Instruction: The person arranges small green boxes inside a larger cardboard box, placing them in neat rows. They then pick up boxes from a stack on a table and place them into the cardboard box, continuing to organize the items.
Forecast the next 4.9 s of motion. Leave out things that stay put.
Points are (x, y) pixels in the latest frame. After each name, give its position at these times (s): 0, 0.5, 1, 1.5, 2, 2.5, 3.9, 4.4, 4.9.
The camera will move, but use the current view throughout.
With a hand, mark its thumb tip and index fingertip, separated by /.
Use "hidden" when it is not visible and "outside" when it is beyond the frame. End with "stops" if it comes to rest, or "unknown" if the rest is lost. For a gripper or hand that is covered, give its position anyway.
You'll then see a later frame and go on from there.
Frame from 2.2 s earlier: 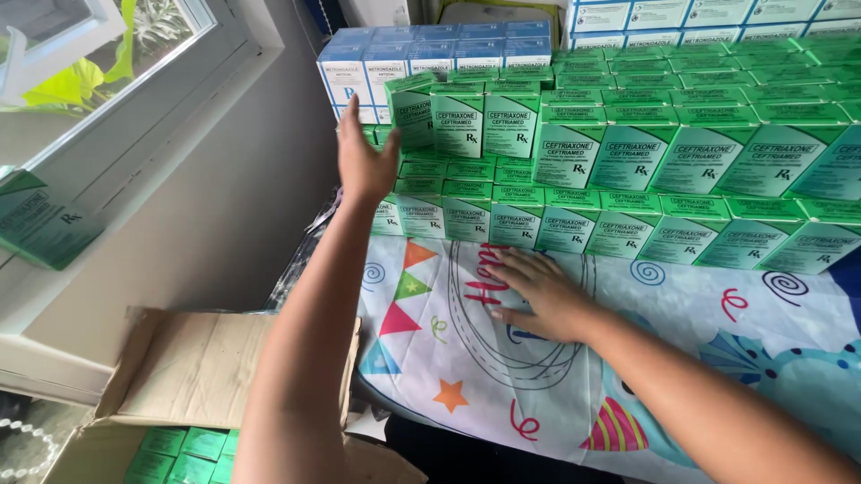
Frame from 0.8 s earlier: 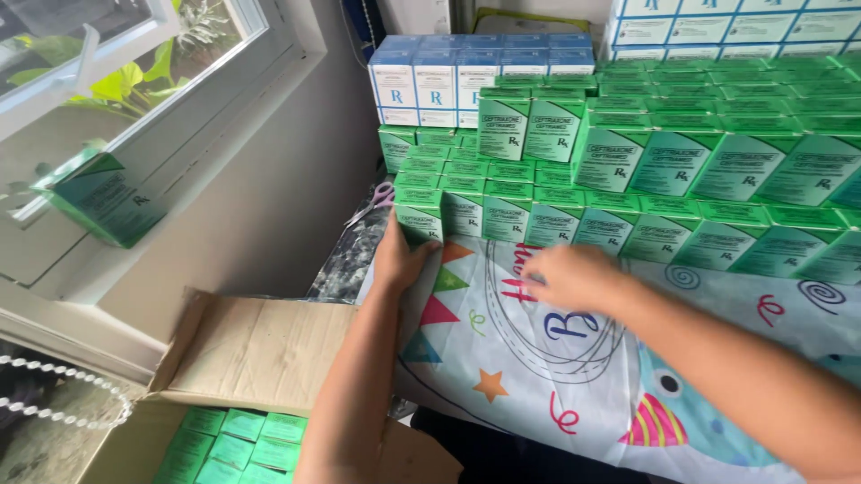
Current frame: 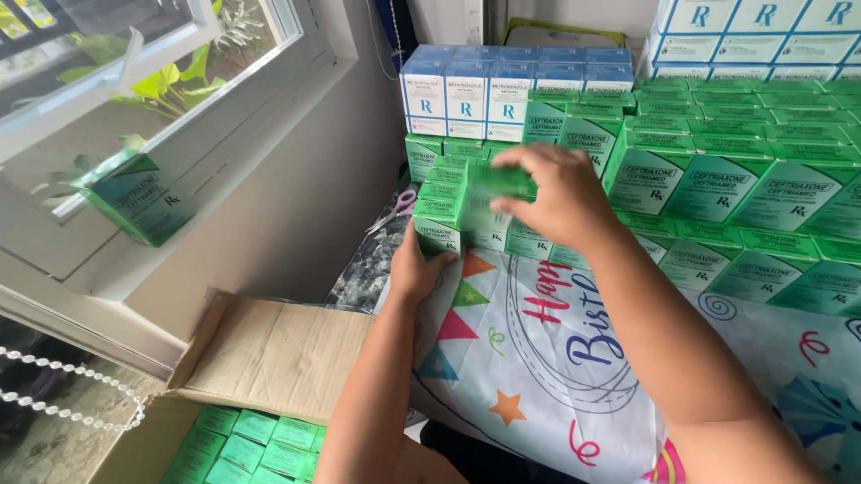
green ceftriaxone box: (492, 199) (485, 237) stops
green ceftriaxone box: (589, 134) (589, 134) (590, 134) (549, 166) (557, 238) (529, 242) stops
green ceftriaxone box: (546, 118) (546, 118) (546, 118) (546, 118) (546, 118) (546, 118) (600, 254) (578, 251) (578, 251)
green ceftriaxone box: (648, 172) (648, 172) (648, 172) (648, 172) (648, 172) (648, 172) (648, 172) (648, 172) (609, 180)
green ceftriaxone box: (658, 125) (658, 125) (658, 125) (658, 125) (658, 125) (658, 125) (658, 125) (659, 139) (659, 153)
right hand: (493, 194)/(506, 150) (485, 245)/(485, 205) (569, 163)/(582, 117) (536, 178)/(543, 144) (553, 235)/(536, 192) (515, 180)/(540, 127) (592, 243)/(599, 213) (571, 170)/(573, 156) (599, 190)/(651, 104)

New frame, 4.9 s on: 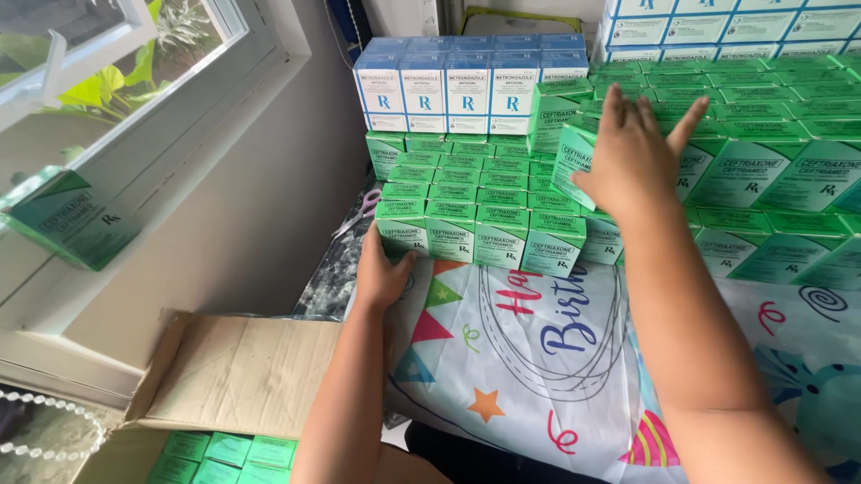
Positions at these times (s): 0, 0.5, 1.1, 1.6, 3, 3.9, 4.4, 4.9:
green ceftriaxone box: (579, 167) (650, 197) (612, 255) (609, 244) stops
green ceftriaxone box: (627, 137) (629, 152) (635, 222) (675, 256) stops
green ceftriaxone box: (695, 164) (695, 164) (695, 164) (695, 164) (749, 263) (736, 266) (740, 257) (740, 257)
green ceftriaxone box: (748, 168) (748, 168) (748, 168) (748, 168) (748, 168) (748, 168) (757, 163) outside
right hand: (571, 177)/(615, 86) (646, 224)/(663, 127) (624, 280)/(623, 214) (693, 262)/(691, 221) (756, 236)/(756, 225) (732, 248)/(726, 226) (755, 171)/(792, 139) outside

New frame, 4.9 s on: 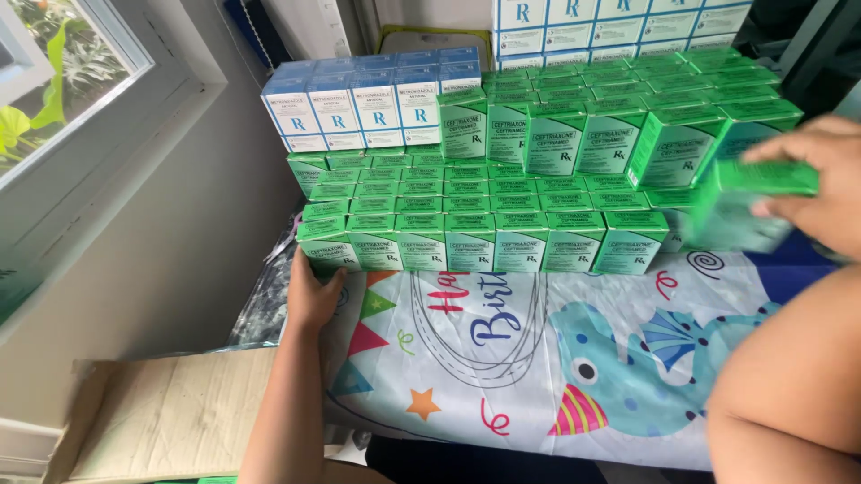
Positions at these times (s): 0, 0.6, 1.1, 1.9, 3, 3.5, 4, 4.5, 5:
green ceftriaxone box: (747, 206) (690, 252) stops
green ceftriaxone box: (675, 147) (675, 147) (677, 172) (752, 256) (747, 258) (747, 258) (747, 258) (747, 258) hidden
pair of green ceftriaxone boxes: (756, 129) (756, 129) (756, 129) (756, 129) (748, 155) (791, 117) (370, 309) (338, 276) (349, 266)
left hand: (346, 271)/(321, 239) (352, 273)/(325, 240) (349, 274)/(323, 241) (349, 272)/(324, 240) (348, 272)/(324, 243) (340, 279)/(317, 236) (293, 255)/(320, 233) (322, 259)/(318, 232) (322, 261)/(319, 234)
right hand: (758, 202)/(759, 156) (689, 243)/(703, 205) (683, 177)/(694, 128) (769, 239)/(774, 192) (741, 180)/(783, 128) (752, 156)/(814, 94) (384, 336)/(377, 267) (353, 294)/(347, 251) (383, 227)/(389, 193)

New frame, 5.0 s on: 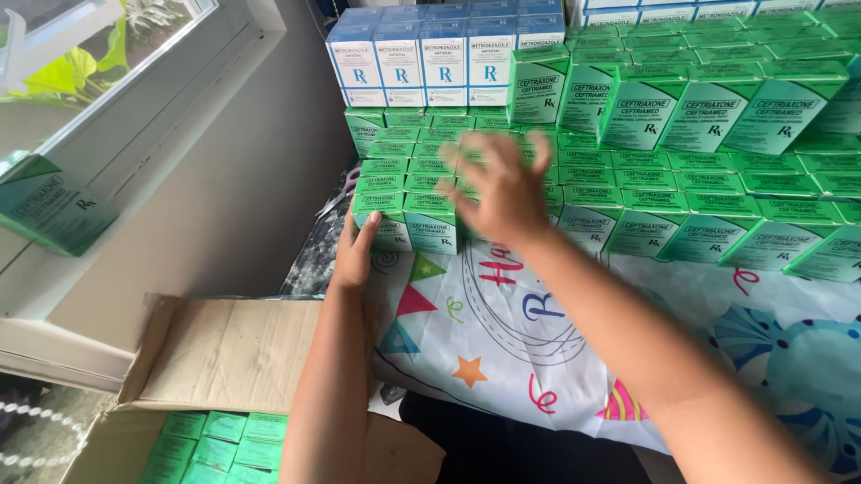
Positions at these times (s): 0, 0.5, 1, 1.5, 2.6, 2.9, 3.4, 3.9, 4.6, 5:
green ceftriaxone box: (642, 109) (630, 106) (475, 223) (485, 223) stops
green ceftriaxone box: (709, 110) (709, 110) (709, 110) hidden (537, 235) (536, 235) (538, 224) stops
green ceftriaxone box: (538, 86) (538, 86) (538, 86) (538, 86) (538, 86) (538, 86) (538, 86) (580, 162) (597, 226) (597, 226)
left hand: (377, 214)/(372, 186) (376, 213)/(371, 185) (374, 215)/(370, 188) (371, 214)/(369, 189) (369, 213)/(367, 188) (399, 230)/(377, 185) (413, 238)/(377, 183) stops
right hand: (447, 181)/(455, 143) (635, 129)/(650, 84) (480, 243)/(480, 202) (611, 189)/(634, 119) (507, 242)/(512, 193) (519, 241)/(520, 187) (546, 120)/(557, 39) (590, 169)/(609, 105) (583, 132)/(618, 27) (589, 113)/(588, 22)

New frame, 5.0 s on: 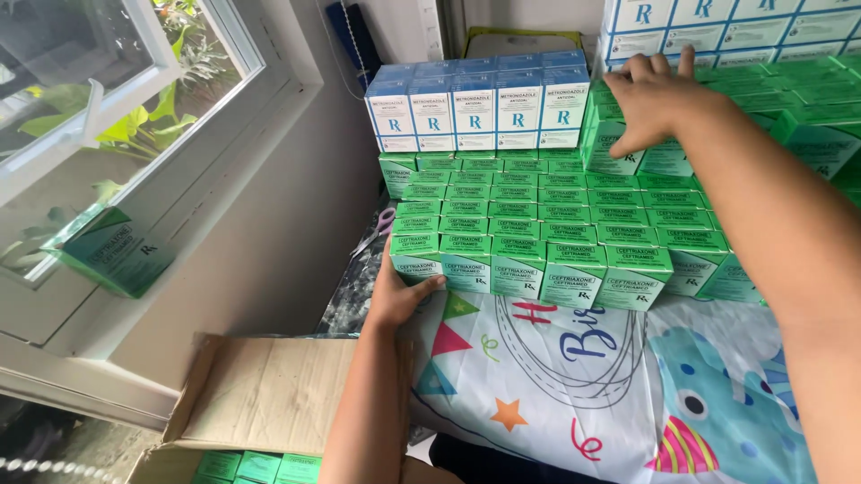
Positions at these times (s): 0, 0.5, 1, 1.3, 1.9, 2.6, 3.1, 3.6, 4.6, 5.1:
bunch of three green ceftriaxone boxes: (612, 124) (653, 107) (727, 305) (690, 316) (715, 305) (715, 305) (715, 305) (729, 305) hidden hidden
bunch of three green ceftriaxone boxes: (685, 132) (685, 132) (685, 132) (685, 132) (661, 127) (708, 116) (604, 322) (601, 309) stops
green ceftriaxone box: hidden hidden hidden hidden (706, 329) (706, 329) (723, 328) (739, 327) (825, 307) (846, 294)
right hand: (616, 156)/(612, 71) (669, 163)/(684, 48) (765, 351)/(705, 248) (698, 352)/(657, 228) (676, 165)/(669, 63) (711, 187)/(754, 31) (607, 383)/(602, 260) (729, 358)/(746, 265) (825, 334)/(840, 273) (823, 305)/(840, 270)

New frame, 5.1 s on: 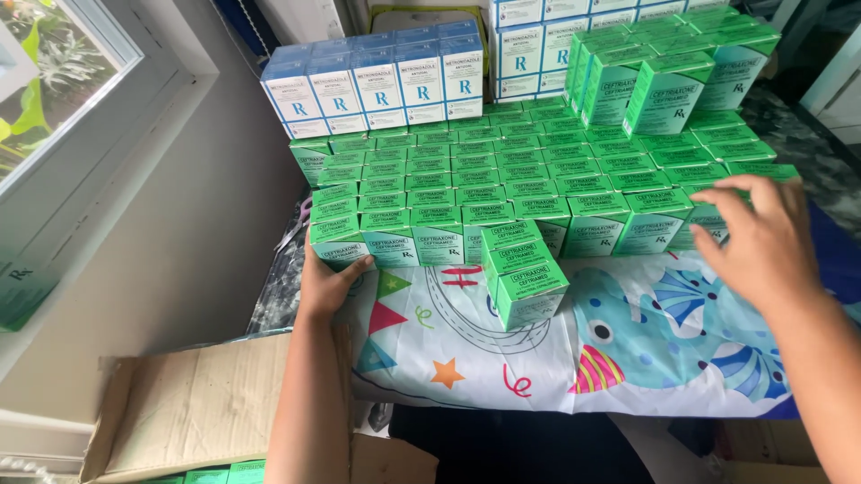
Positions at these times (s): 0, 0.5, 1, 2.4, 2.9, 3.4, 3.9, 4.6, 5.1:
green ceftriaxone box: (531, 296) (568, 305) (780, 215) (741, 213) stops
pair of green ceftriaxone boxes: (611, 83) (611, 83) (611, 83) (611, 94) (595, 94) (597, 98) (606, 84) (380, 310) (357, 274)
left hand: (370, 260)/(327, 216) (371, 257)/(332, 215) (371, 256)/(330, 215) (371, 261)/(323, 215) (368, 261)/(317, 214) (370, 261)/(320, 214) (369, 260)/(324, 214) (308, 236)/(331, 208) (317, 247)/(320, 207)
right hand: (689, 230)/(696, 198) (591, 320)/(598, 281) (786, 229)/(804, 189) (650, 105)/(641, 57) (619, 112)/(594, 26) (619, 122)/(591, 40) (646, 131)/(615, 21) (412, 347)/(362, 266) (391, 315)/(344, 264)

